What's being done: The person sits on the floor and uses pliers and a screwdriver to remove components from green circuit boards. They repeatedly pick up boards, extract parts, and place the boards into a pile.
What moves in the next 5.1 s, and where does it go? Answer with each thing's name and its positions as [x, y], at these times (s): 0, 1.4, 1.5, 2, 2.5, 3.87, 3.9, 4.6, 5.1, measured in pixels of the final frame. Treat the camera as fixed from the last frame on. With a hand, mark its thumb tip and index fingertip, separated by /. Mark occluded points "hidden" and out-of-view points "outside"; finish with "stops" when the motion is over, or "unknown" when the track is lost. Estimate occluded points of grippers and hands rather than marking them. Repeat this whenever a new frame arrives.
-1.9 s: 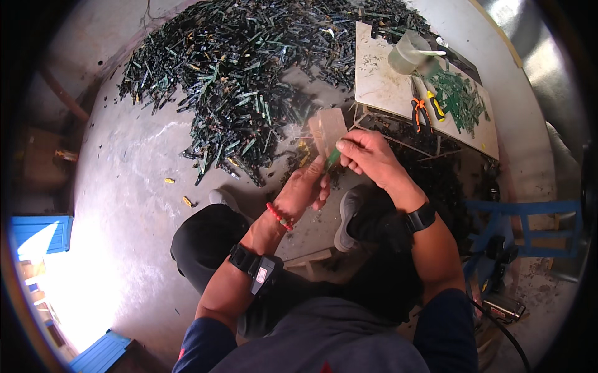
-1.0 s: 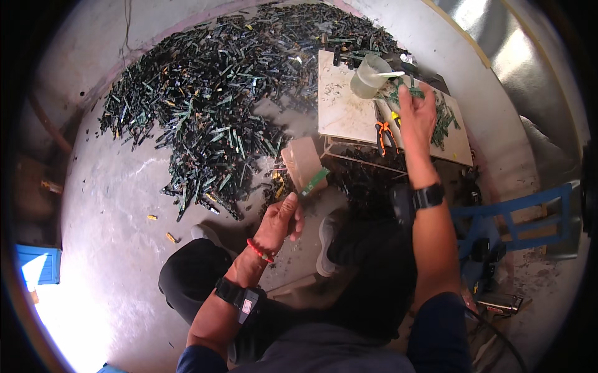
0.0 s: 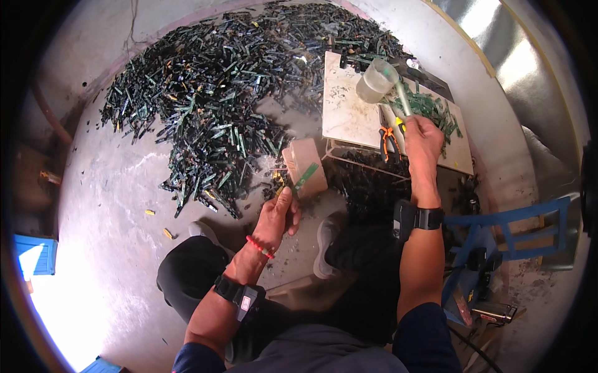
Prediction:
green circuit board strip: [305, 177] [326, 130] [330, 129] [329, 133] [335, 125] [339, 130] [339, 130] [331, 133] [342, 136]
pale green toothbrush: [403, 96] [392, 93] [393, 90] [365, 125] [354, 145] [377, 132] [373, 133] [363, 142] [370, 120]
left hand: [286, 188]/[293, 210] [308, 139]/[313, 159] [315, 140]/[322, 158] [310, 158]/[321, 152] [321, 135]/[322, 150] [323, 139]/[323, 150] [323, 139]/[323, 150] [318, 142]/[318, 155] [325, 154]/[323, 156]
right hand: [407, 117]/[402, 118] [394, 122]/[392, 123] [393, 125]/[391, 124] [383, 153]/[381, 161] [375, 164]/[376, 167] [391, 157]/[389, 164] [390, 157]/[387, 164] [381, 161]/[382, 165] [380, 146]/[383, 139]

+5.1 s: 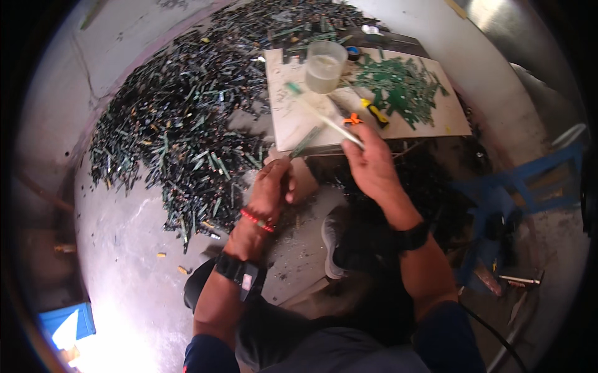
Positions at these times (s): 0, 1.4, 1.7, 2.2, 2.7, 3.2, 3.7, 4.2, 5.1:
green circuit board strip: [304, 144] [305, 145] [309, 145] [304, 150] [293, 140] [293, 142] [289, 152] [299, 144] [298, 142]
pale green toothbrush: [326, 118] [318, 116] [321, 116] [311, 119] [320, 146] [321, 147] [326, 146] [333, 140] [339, 128]
left hand: [289, 169]/[288, 171] [318, 180]/[315, 176] [301, 158]/[316, 180] [295, 160]/[306, 182] [286, 153]/[290, 175] [284, 155]/[289, 174] [278, 157]/[287, 174] [287, 155]/[293, 170] [288, 158]/[295, 171]
right hand: [348, 143]/[350, 134] [313, 145]/[313, 150] [312, 148]/[314, 152] [311, 149]/[310, 155] [346, 152]/[350, 163] [347, 157]/[352, 168] [351, 154]/[356, 166] [360, 149]/[364, 159] [361, 138]/[367, 151]

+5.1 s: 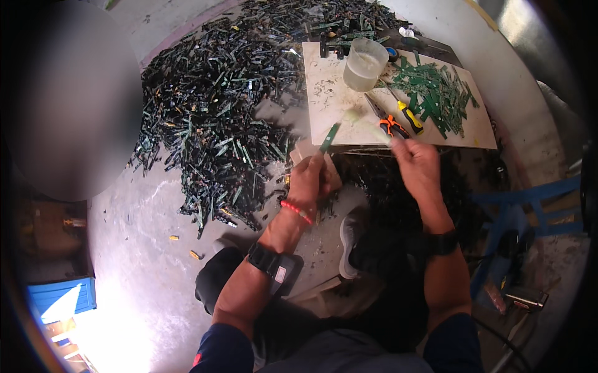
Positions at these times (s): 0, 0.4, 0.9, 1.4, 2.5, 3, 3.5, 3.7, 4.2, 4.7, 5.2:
green circuit board strip: [329, 139] [338, 146] [331, 160] [341, 170] hidden hidden hidden hidden hidden hidden hidden
pale green toothbrush: [372, 129] [408, 71] [386, 66] stops
flat black phone-like device: hidden hidden hidden hidden [530, 250] [530, 250] [527, 239] [527, 238] [529, 235] [527, 241] [527, 241]
left hand: [318, 153]/[324, 167] [326, 161]/[331, 175] [315, 173]/[321, 190] [327, 175]/[331, 195] [319, 255]/[310, 262] [301, 255]/[293, 263] [297, 269]/[293, 278] [291, 270]/[287, 279] [291, 269]/[290, 276] [293, 262]/[294, 264] [295, 256]/[297, 254]
right hand: [393, 141]/[398, 154] [434, 101]/[429, 93] [402, 78]/[402, 66] [340, 150]/[344, 163] [422, 283]/[420, 277] [476, 306]/[473, 307] [526, 243]/[529, 250] [523, 237]/[524, 245] [522, 231]/[519, 241] [527, 268]/[525, 265] [500, 258]/[515, 252]

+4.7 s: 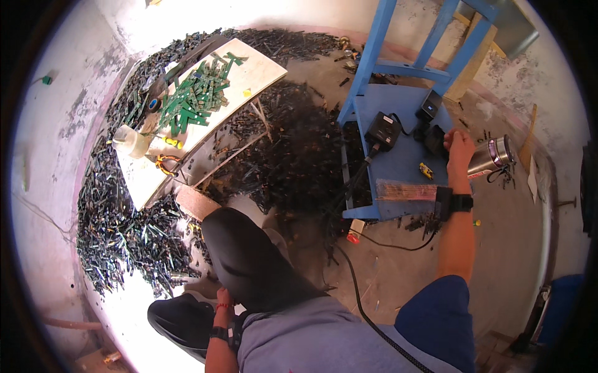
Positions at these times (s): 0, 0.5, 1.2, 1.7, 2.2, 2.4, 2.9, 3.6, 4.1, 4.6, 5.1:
black box with cable: [383, 131] [383, 131] [400, 112] [393, 114] stops
left hand: [228, 282]/[232, 284] [230, 277]/[232, 274] [232, 273]/[237, 277] [230, 278]/[238, 283] [232, 273]/[239, 278] [238, 268]/[245, 276] [234, 277]/[242, 284] [226, 280]/[235, 287] [213, 282]/[225, 286] [177, 273]/[189, 281] [213, 283]/[217, 290]
right hand: [457, 131]/[452, 130] [392, 152]/[409, 132] [392, 110]/[410, 96] [399, 112]/[407, 104] [392, 223]/[399, 215] [313, 269]/[322, 272] [175, 103]/[174, 91] [180, 81]/[185, 70] [146, 117]/[150, 115] [164, 252]/[166, 247] [196, 243]/[196, 240]

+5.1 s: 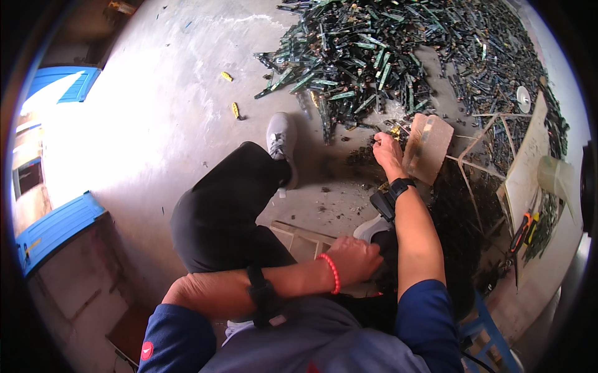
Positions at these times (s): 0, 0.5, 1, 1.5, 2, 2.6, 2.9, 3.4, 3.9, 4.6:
dark circuit board strip with components: hidden hidden [359, 131] [398, 179] [399, 233] [386, 229] [378, 231] [384, 228] [383, 230] [383, 223]
left hand: [380, 263]/[366, 260] [381, 286]/[370, 281] [381, 273]/[369, 273] [375, 215]/[364, 227] [372, 172]/[368, 194] [396, 193]/[387, 215] [393, 184]/[388, 214] [395, 189]/[392, 223] [397, 192]/[387, 225] [393, 184]/[389, 222]
right hand: [378, 142]/[377, 138] [368, 131]/[370, 120] [364, 143]/[370, 147] [391, 195]/[390, 207] [389, 247]/[386, 248] [371, 247]/[372, 254] [355, 262]/[343, 268] [360, 254]/[352, 259] [358, 259]/[347, 260] [365, 249]/[350, 255]

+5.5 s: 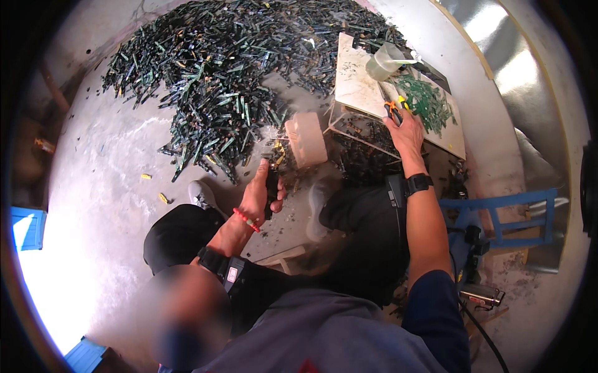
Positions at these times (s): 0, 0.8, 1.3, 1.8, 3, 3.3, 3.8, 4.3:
orange and black pliers: [391, 106] [341, 194] [298, 214] [301, 212] [297, 215] [295, 212] [290, 212] [290, 218]
dark circuit board strip with components: [271, 185] [274, 180] [277, 170] [279, 175] [277, 179] stops
right hand: [386, 120]/[403, 111] [354, 208]/[336, 201] [309, 233]/[292, 228] [313, 226]/[292, 226] [309, 228]/[288, 230] [309, 225]/[286, 227] [300, 228]/[279, 224] [302, 234]/[279, 230]

